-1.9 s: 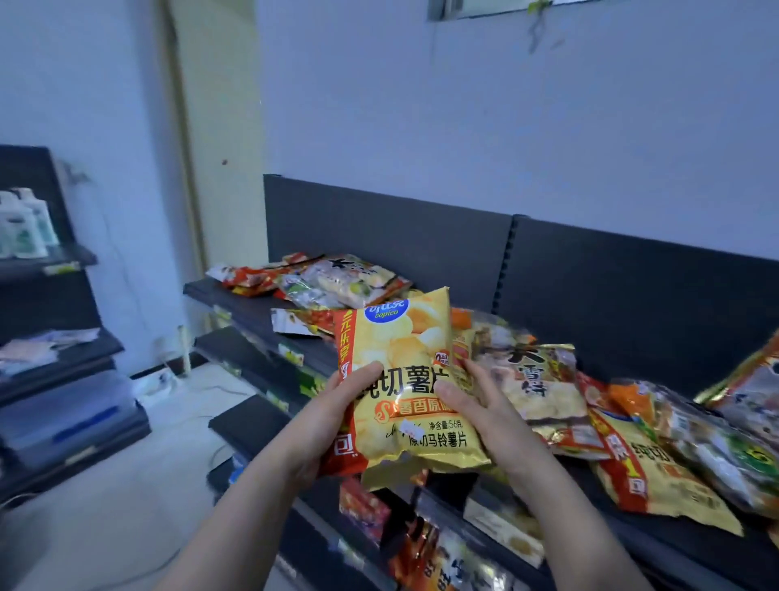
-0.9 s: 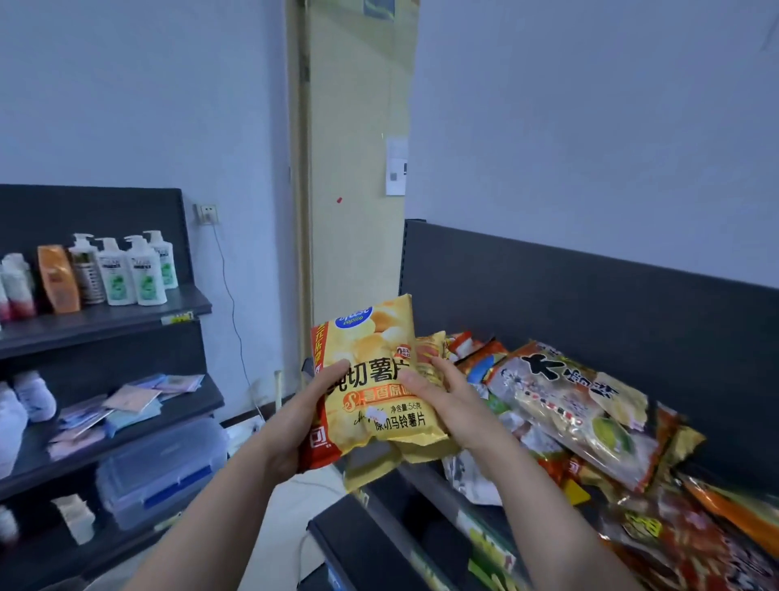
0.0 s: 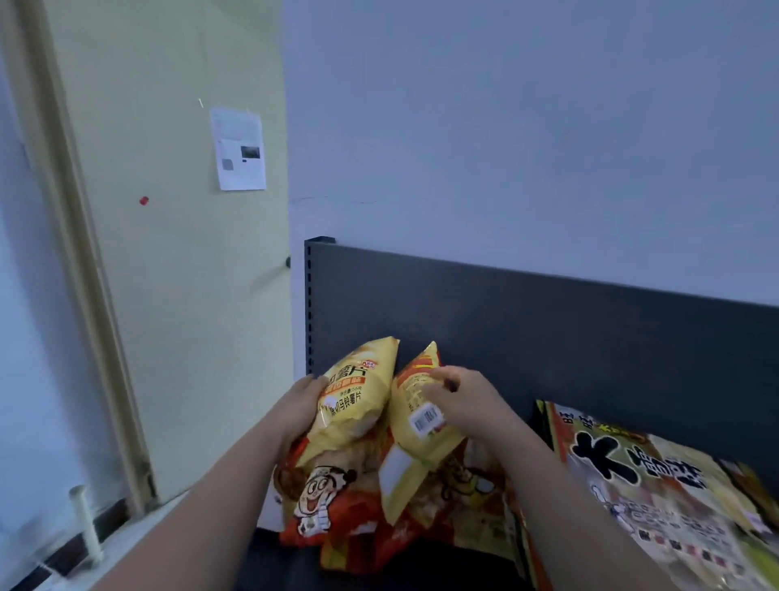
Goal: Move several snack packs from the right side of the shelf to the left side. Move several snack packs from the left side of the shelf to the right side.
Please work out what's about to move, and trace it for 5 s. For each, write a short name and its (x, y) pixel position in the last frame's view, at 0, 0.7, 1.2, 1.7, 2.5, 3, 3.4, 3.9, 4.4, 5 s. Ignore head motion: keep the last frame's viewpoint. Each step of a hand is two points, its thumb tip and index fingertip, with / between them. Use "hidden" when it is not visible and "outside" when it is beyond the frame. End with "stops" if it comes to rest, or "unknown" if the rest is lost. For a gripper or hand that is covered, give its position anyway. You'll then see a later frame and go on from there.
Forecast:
yellow potato chip bag: (351, 397) (342, 417) (331, 421) (332, 415) (332, 415) (332, 415) hidden hidden hidden hidden
large snow rice cracker pack: (657, 500) (657, 500) (657, 500) (615, 480) (639, 483) (775, 495) outside hidden hidden hidden
left hand: (327, 372)/(329, 386) (343, 378)/(330, 392) (350, 374)/(325, 349) (572, 448)/(533, 411) (654, 531)/(589, 422) outside/(693, 418) outside unknown
right hand: (422, 385)/(425, 366) (400, 408)/(424, 364) (398, 400)/(424, 364) (634, 483)/(663, 457) (768, 553)/outside outside unknown

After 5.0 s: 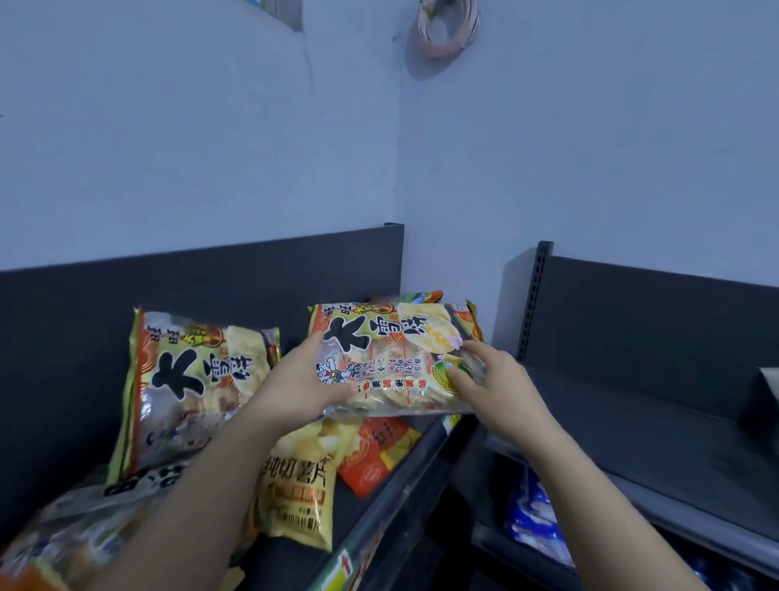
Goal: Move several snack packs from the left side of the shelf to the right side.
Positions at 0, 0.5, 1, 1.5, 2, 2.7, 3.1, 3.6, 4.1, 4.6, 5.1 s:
large snow rice cracker pack: (389, 357) (412, 286) (421, 288) (427, 294) (428, 296) (436, 312) stops
yellow potato chip bag: (302, 478) (302, 478) (302, 478) (302, 478) (302, 478) (302, 478) (329, 436) (358, 435) (390, 424) (401, 418) (438, 404)
red mini bun snack bag: (375, 451) (375, 451) (375, 451) (375, 451) (375, 451) (375, 451) (356, 428) (397, 439) (430, 433) (408, 480) (448, 474)
left hand: (358, 381)/(322, 321) (393, 319)/(378, 308) (414, 310)/(382, 317) (403, 322)/(375, 319) (398, 339)/(382, 329) (364, 391)/(312, 359) (342, 440)/(275, 405) (363, 398)/(301, 409) (382, 419)/(360, 427) (396, 411)/(356, 409) (412, 399)/(372, 393)
right hand: (451, 362)/(451, 342) (460, 288)/(450, 283) (421, 298)/(429, 295) (423, 305)/(425, 292) (412, 332)/(409, 318) (395, 352)/(389, 331) (377, 432)/(380, 417) (414, 440)/(416, 435) (400, 416)/(392, 397) (399, 413)/(393, 393) (434, 395)/(405, 375)

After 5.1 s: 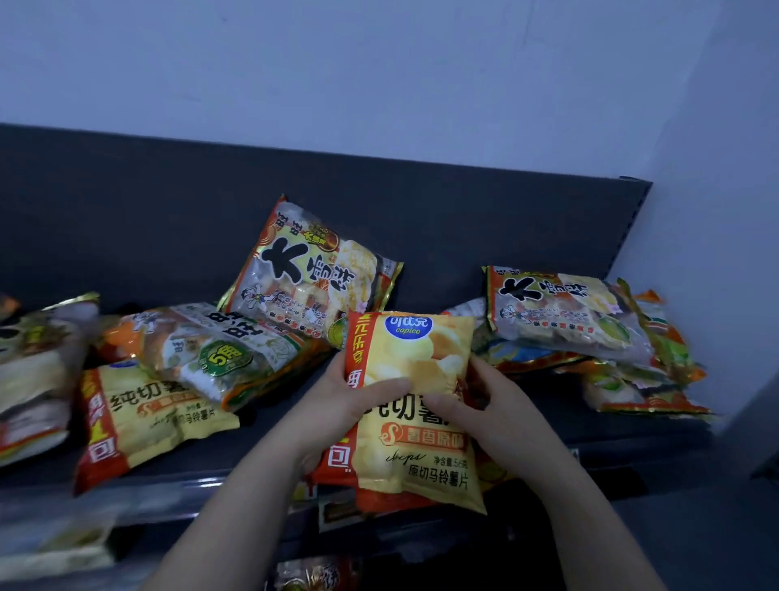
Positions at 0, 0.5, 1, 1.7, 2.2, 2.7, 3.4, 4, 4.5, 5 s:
yellow potato chip bag: (408, 408) (132, 434) outside hidden outside outside outside outside outside outside
red mini bun snack bag: (396, 500) outside hidden hidden outside outside outside outside outside outside
left hand: (409, 386)/(387, 354) (31, 464)/(10, 397) unknown
right hand: (425, 397)/(436, 359) (27, 484)/(92, 375) unknown

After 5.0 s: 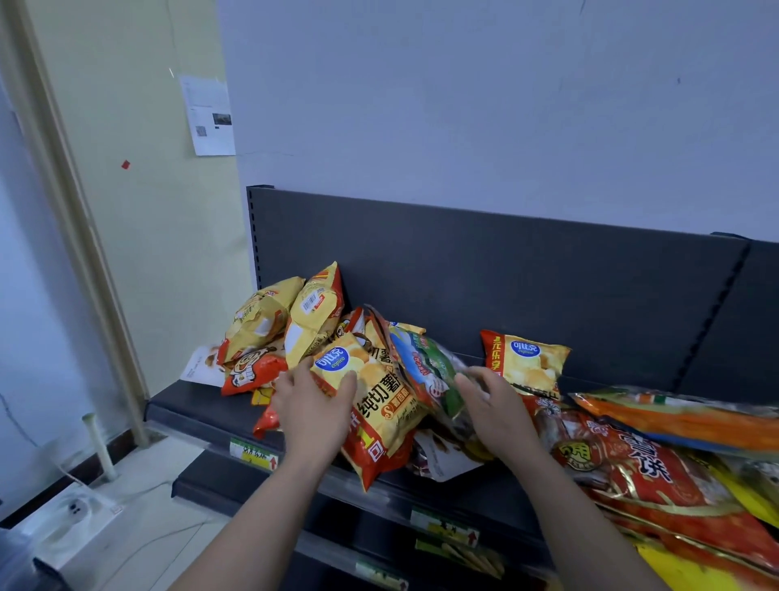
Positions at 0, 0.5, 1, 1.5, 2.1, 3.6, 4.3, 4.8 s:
yellow potato chip bag: (363, 400) (348, 388) (348, 388) (348, 388) hidden hidden hidden hidden
clear snack bag with green and blue label: (432, 372) (442, 373) (461, 308) (541, 333) outside outside outside outside
left hand: (353, 370)/(307, 354) (428, 371)/(428, 348) (429, 308)/(438, 251) (530, 368)/(480, 274) outside outside unknown
right hand: (454, 372)/(459, 369) (484, 387)/(482, 405) (508, 343)/(481, 357) (580, 369)/(628, 348) outside unknown

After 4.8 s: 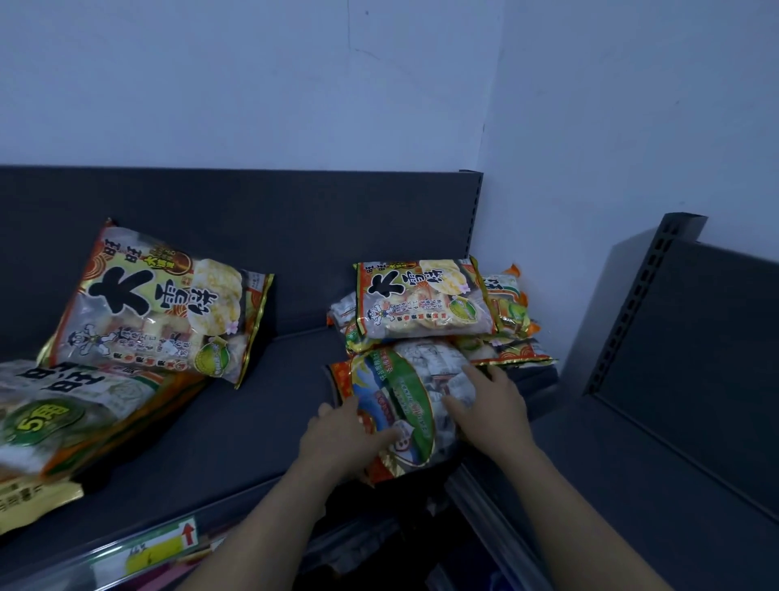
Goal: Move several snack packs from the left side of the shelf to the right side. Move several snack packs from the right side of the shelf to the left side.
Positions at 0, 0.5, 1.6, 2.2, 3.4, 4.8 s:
large snow rice cracker pack: (164, 307) (165, 304) (159, 385) stops
white and orange cracker pack with round green badge: (79, 414) (79, 414) (79, 414) (45, 396) (275, 354) (275, 354)
left hand: (402, 425)/(362, 395) (219, 350)/(181, 339) (148, 331)/(138, 325) outside outside outside
right hand: (444, 393)/(465, 365) (292, 353)/(311, 324) (246, 323)/(273, 310) (93, 379)/(140, 365) (101, 398)/(122, 366) outside

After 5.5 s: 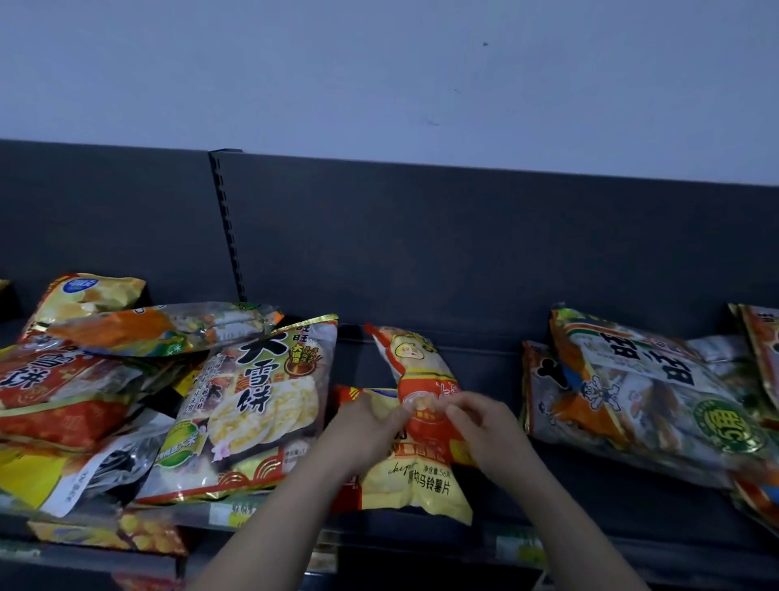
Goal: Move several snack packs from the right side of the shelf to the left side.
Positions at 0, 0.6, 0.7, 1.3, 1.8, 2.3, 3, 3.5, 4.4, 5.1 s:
red mini bun snack bag: (420, 390) (440, 392) (443, 392) (422, 358) outside outside outside outside outside outside
yellow potato chip bag: (402, 469) (408, 474) (415, 473) (412, 486) outside outside outside outside outside outside
left hand: (414, 399)/(371, 400) (411, 399)/(375, 367) (411, 403)/(385, 364) (361, 387)/(340, 336) outside outside outside outside outside outside/(4, 358)
right hand: (437, 409)/(428, 409) (433, 430)/(447, 411) (440, 430)/(454, 410) (423, 418)/(431, 374) outside/(15, 480) outside outside outside outside (5, 391)/(105, 371)

